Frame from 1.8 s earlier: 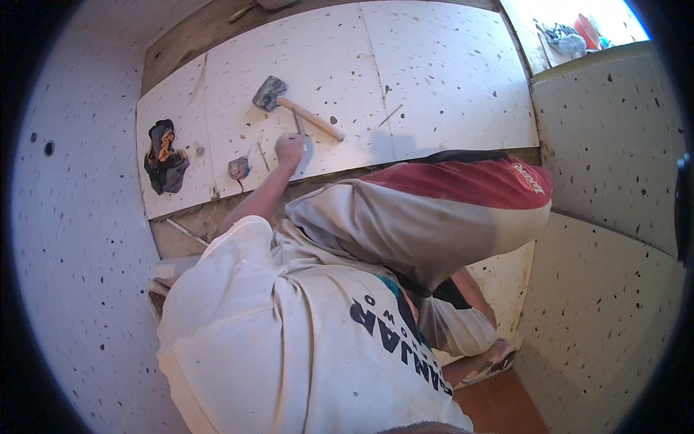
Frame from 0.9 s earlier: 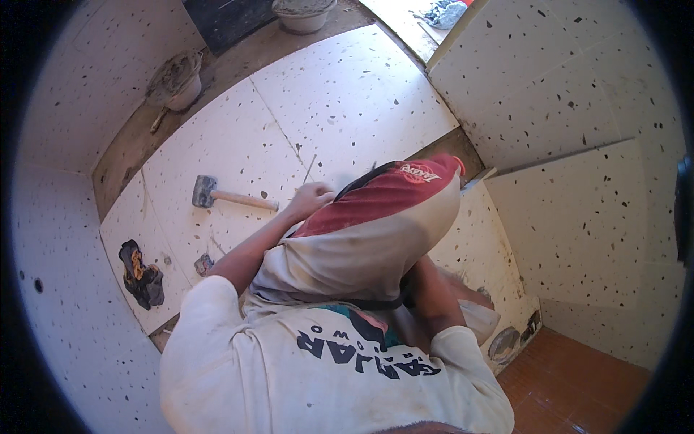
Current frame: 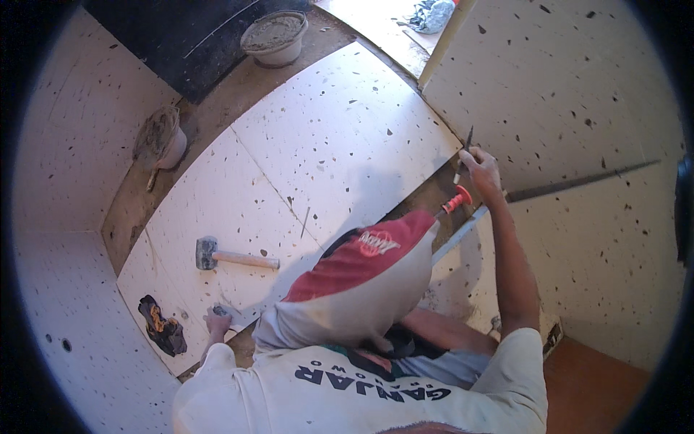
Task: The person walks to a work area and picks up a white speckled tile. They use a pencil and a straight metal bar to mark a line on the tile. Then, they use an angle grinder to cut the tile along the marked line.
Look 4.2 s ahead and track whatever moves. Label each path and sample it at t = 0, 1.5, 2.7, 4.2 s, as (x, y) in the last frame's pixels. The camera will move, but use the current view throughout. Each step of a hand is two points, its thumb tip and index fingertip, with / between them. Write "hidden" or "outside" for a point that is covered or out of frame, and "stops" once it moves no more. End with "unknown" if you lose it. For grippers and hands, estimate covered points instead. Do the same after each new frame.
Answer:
black marker pen: (464, 152) (657, 193) outside outside
left hand: (228, 316)/(211, 308) (135, 38)/(148, 106) unknown
right hand: (462, 154)/(464, 160) (668, 227)/(650, 235) unknown

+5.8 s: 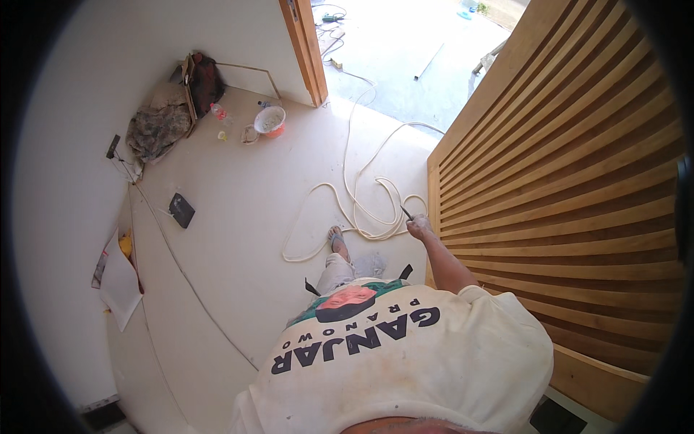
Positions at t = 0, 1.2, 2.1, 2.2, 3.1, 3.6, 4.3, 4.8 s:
black marker pen: (408, 215) (403, 50) (382, 10) (379, 6) (345, 6) (318, 2) (311, 0) (312, 1)
dusty tape measure: hidden (329, 62) (333, 9) (332, 6) (281, 9) (272, 11) (257, 8) (260, 5)
left hand: (309, 314)/(305, 318) (331, 58)/(334, 65) (331, 9)/(334, 13) (328, 5)/(332, 10) (278, 10)/(282, 13) (269, 13)/(273, 17) (255, 9)/(259, 12) (258, 7)/(261, 9)
right hand: (409, 227)/(410, 227) (398, 56)/(399, 57) (382, 14)/(384, 17) (378, 8)/(379, 10) (345, 7)/(347, 10) (317, 3)/(320, 4) (311, 1)/(313, 3) (311, 1)/(313, 3)

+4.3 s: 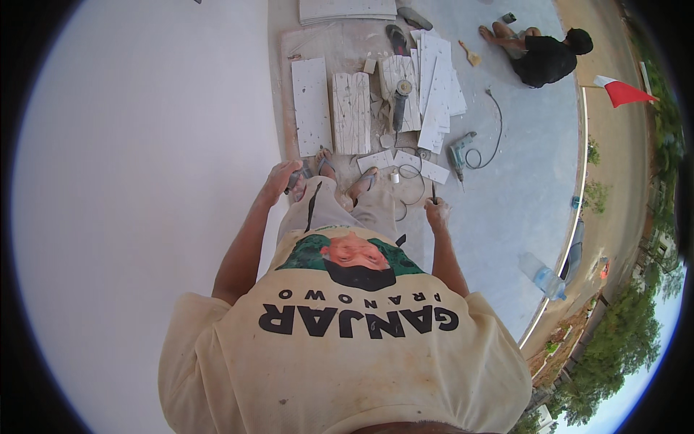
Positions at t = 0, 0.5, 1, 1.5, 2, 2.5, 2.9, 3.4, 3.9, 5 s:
black marker pen: (434, 194) (436, 191) (444, 186) (444, 191) (425, 162) (383, 104) (380, 86) (382, 99) (383, 92) (386, 21)
dusty tape measure: (294, 179) (302, 186) (318, 203) (308, 190) (307, 125) (351, 92) stops
large white speckled tile: (347, 8) (347, 8) (347, 8) (347, 8) (347, 8) (347, 8) (347, 8) (347, 3) outside (356, 20)
left hand: (299, 162)/(300, 171) (305, 170)/(306, 179) (323, 186)/(323, 193) (308, 170)/(309, 178) (318, 126)/(305, 131) (354, 104)/(350, 92) (338, 40)/(331, 38) (320, 18)/(319, 15) (314, 6)/(313, 7) (363, 37)/(364, 35)
right hand: (427, 200)/(427, 202) (430, 195)/(430, 196) (438, 192)/(437, 193) (438, 197)/(438, 197) (421, 167)/(421, 170) (379, 103)/(380, 105) (375, 85)/(375, 86) (378, 98)/(379, 99) (378, 91)/(379, 93) (373, 19)/(375, 20)

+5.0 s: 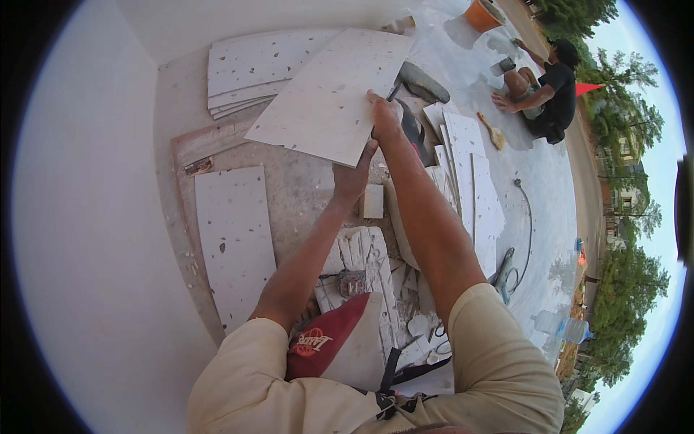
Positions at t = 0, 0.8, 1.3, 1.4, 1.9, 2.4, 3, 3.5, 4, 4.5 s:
black marker pen: (393, 93) (501, 156) (531, 328) (529, 331) (486, 309) (469, 317) (467, 318) (465, 319) (425, 300) (409, 294)
dusty tape measure: (352, 283) (352, 283) (352, 283) (352, 283) (352, 283) (352, 283) (357, 292) (355, 309) (325, 304) (312, 297)
large white speckled tile: (331, 95) (438, 194) (483, 330) (479, 340) (437, 316) (424, 306) (419, 306) (408, 310) (372, 298) (357, 298)
left hand: (359, 139)/(357, 131) (373, 145)/(391, 140) (443, 290)/(434, 247) (440, 310)/(427, 268) (393, 312)/(388, 298) (369, 295)/(356, 285) (358, 274)/(353, 275) (344, 286)/(348, 288) (319, 283)/(320, 289) (306, 276)/(309, 286)
right hand: (366, 89)/(367, 93) (486, 188)/(479, 178) (521, 344)/(524, 320) (518, 347)/(521, 324) (478, 313)/(469, 313) (459, 319)/(452, 321) (458, 319)/(450, 323) (453, 320)/(445, 322) (416, 301)/(409, 302) (403, 295)/(398, 295)

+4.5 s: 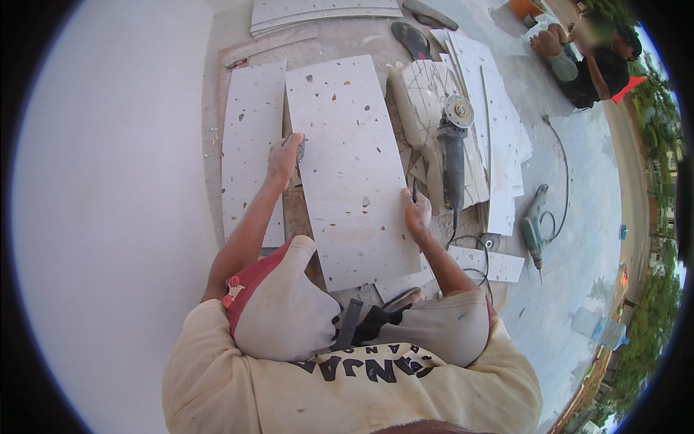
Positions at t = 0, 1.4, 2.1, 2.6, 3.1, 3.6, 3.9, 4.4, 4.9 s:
black marker pen: (414, 192) (391, 223) (433, 224) (430, 230) (427, 235) (426, 240) (429, 245) (427, 242) (440, 239)
dusty tape measure: (297, 149) (388, 237) (434, 238) (433, 244) (433, 248) (433, 254) stops
large white speckled tile: (349, 171) (363, 187) stops
left hand: (298, 134)/(301, 149) (366, 229)/(357, 228) (323, 256)/(315, 259) (327, 263)/(318, 266) (323, 275)/(313, 278) (321, 277)/(311, 280) (319, 277)/(307, 280) (392, 252)/(394, 240) (412, 257)/(424, 243)
right hand: (406, 189)/(403, 195) (385, 252)/(391, 224) (436, 251)/(437, 225) (435, 259)/(436, 232) (436, 263)/(436, 235) (435, 265)/(436, 242) (435, 269)/(435, 245) (432, 269)/(433, 244) (431, 269)/(437, 239)

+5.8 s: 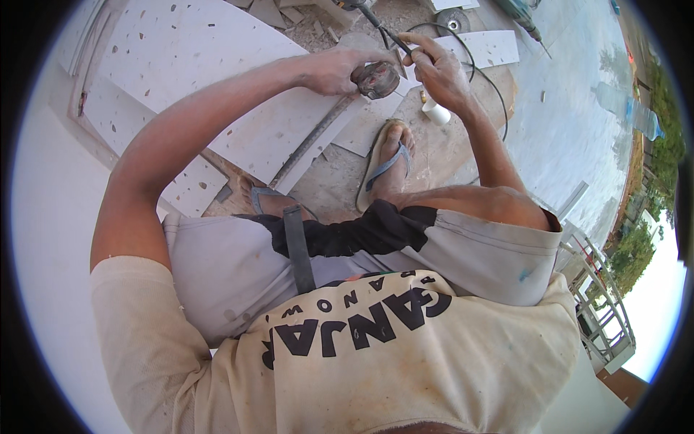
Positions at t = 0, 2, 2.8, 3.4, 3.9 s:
black marker pen: (399, 43) (382, 127) (382, 125) (383, 125) (392, 121)
right hand: (414, 53)/(403, 40) (369, 130)/(370, 121) (370, 129)/(370, 120) (372, 129)/(371, 119) (379, 124)/(380, 115)

